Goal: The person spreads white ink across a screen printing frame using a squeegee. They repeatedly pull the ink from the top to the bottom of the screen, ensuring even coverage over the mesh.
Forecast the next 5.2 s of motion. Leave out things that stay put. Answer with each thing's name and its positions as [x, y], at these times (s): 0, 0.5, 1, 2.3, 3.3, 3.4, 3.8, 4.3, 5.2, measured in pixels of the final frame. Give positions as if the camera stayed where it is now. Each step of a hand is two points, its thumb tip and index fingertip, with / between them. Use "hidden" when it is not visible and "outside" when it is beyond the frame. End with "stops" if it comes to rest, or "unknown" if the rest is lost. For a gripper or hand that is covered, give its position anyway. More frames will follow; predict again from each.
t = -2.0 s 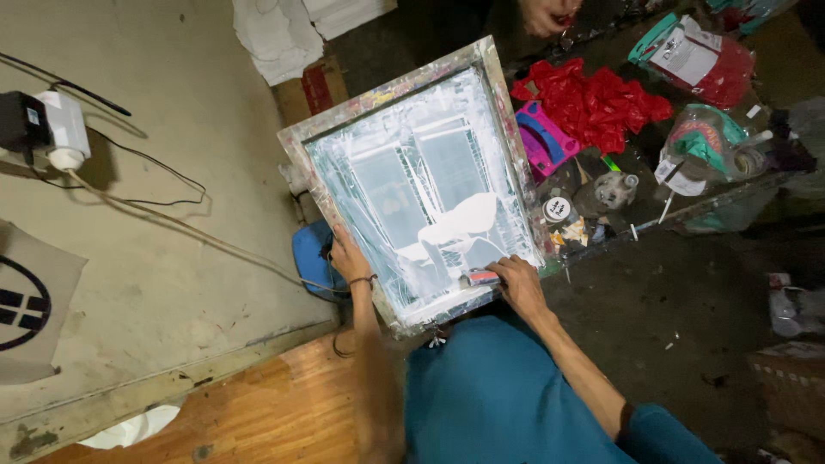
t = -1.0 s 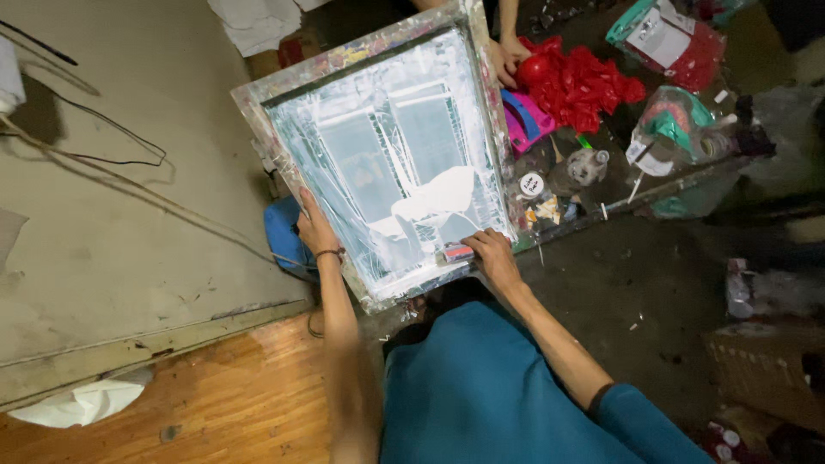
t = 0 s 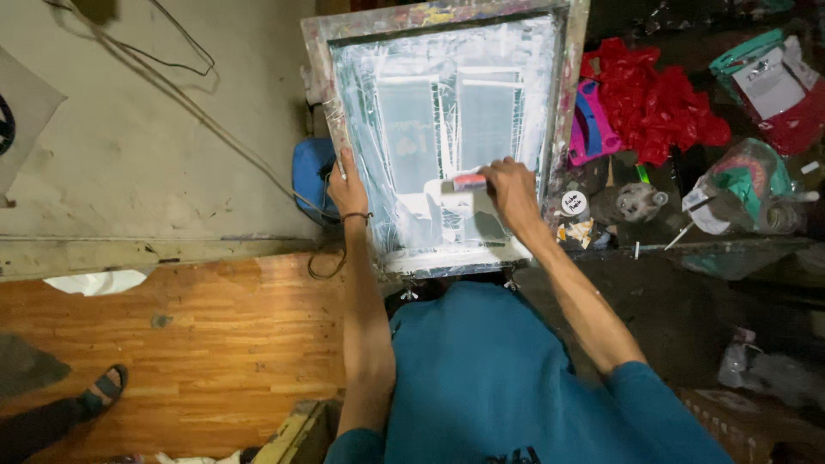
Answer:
wooden screen printing frame: [447, 142] [446, 135] [445, 143] [442, 147] [447, 145] [441, 142] [431, 144] [429, 152] [440, 145]
small red-labelled squeegee: [477, 182] [479, 78] [472, 184] [404, 119] [482, 243] [480, 241] [503, 236] [513, 232] [508, 231]
left hand: [343, 153]/[352, 155] [354, 144]/[363, 160] [361, 148]/[360, 155] [358, 139]/[367, 164] [350, 143]/[356, 152] [349, 142]/[352, 151] [344, 148]/[348, 160] [337, 155]/[346, 170] [341, 159]/[344, 161]
right hand: [483, 186]/[480, 188] [490, 83]/[477, 70] [478, 189]/[469, 185] [406, 121]/[402, 118] [482, 257]/[480, 241] [480, 257]/[477, 239] [501, 249]/[503, 231] stops

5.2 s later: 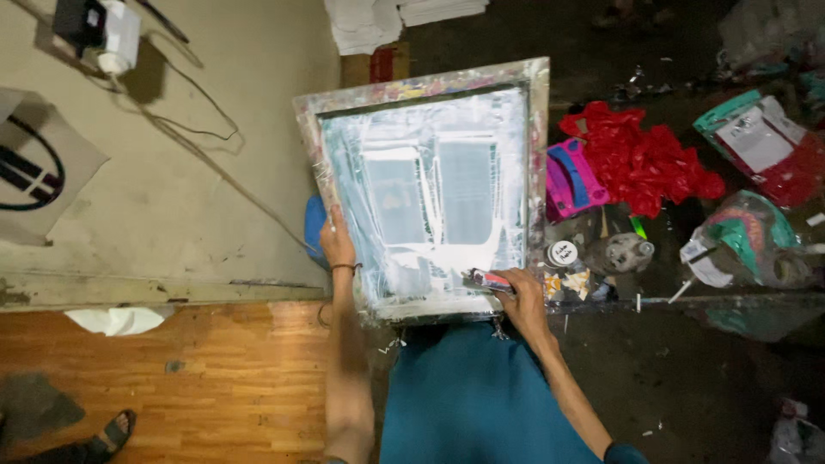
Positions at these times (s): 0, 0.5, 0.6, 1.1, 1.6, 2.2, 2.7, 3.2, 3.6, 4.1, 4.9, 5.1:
small red-labelled squeegee: [495, 282] [492, 284] [492, 284] [490, 285] [492, 286] [490, 288] [489, 276] [485, 290] [480, 259] [469, 213] [453, 228] [486, 247]
right hand: [494, 299]/[492, 281] [491, 303]/[488, 285] [492, 301]/[490, 285] [491, 303]/[488, 287] [491, 304]/[488, 287] [487, 306]/[486, 289] [489, 294]/[486, 276] [485, 309]/[482, 290] [479, 278]/[475, 256] [476, 232]/[465, 212] [463, 227]/[447, 217] [501, 258]/[483, 240]

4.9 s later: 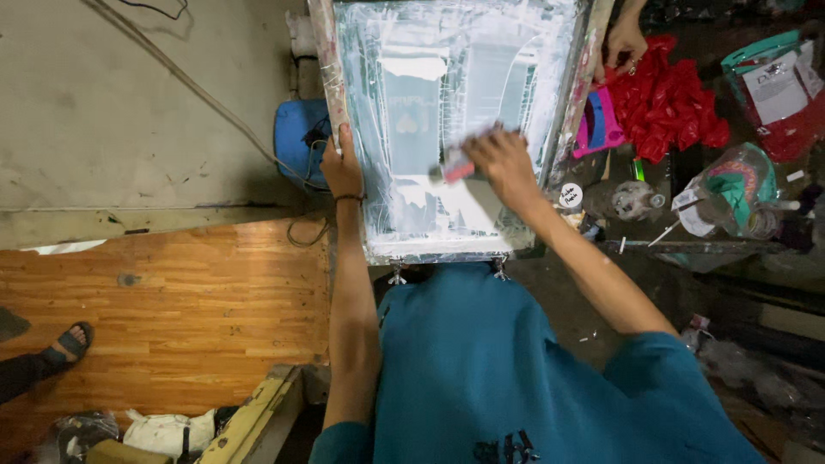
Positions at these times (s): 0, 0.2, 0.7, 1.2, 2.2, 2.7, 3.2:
small red-labelled squeegee: [469, 162] [500, 185] [510, 71] [493, 193] [500, 210] [499, 211] [505, 131]
left hand: [344, 134]/[354, 141] [343, 135]/[353, 140] [340, 137]/[348, 142] [341, 128]/[348, 142] [333, 134]/[339, 142] [332, 149]/[341, 156] [338, 130]/[351, 143]
right hand: [479, 162]/[464, 150] [514, 199]/[499, 178] [518, 78]/[512, 61] [497, 215]/[492, 191] [497, 231]/[497, 209] [496, 227]/[497, 208] [508, 153]/[502, 131]

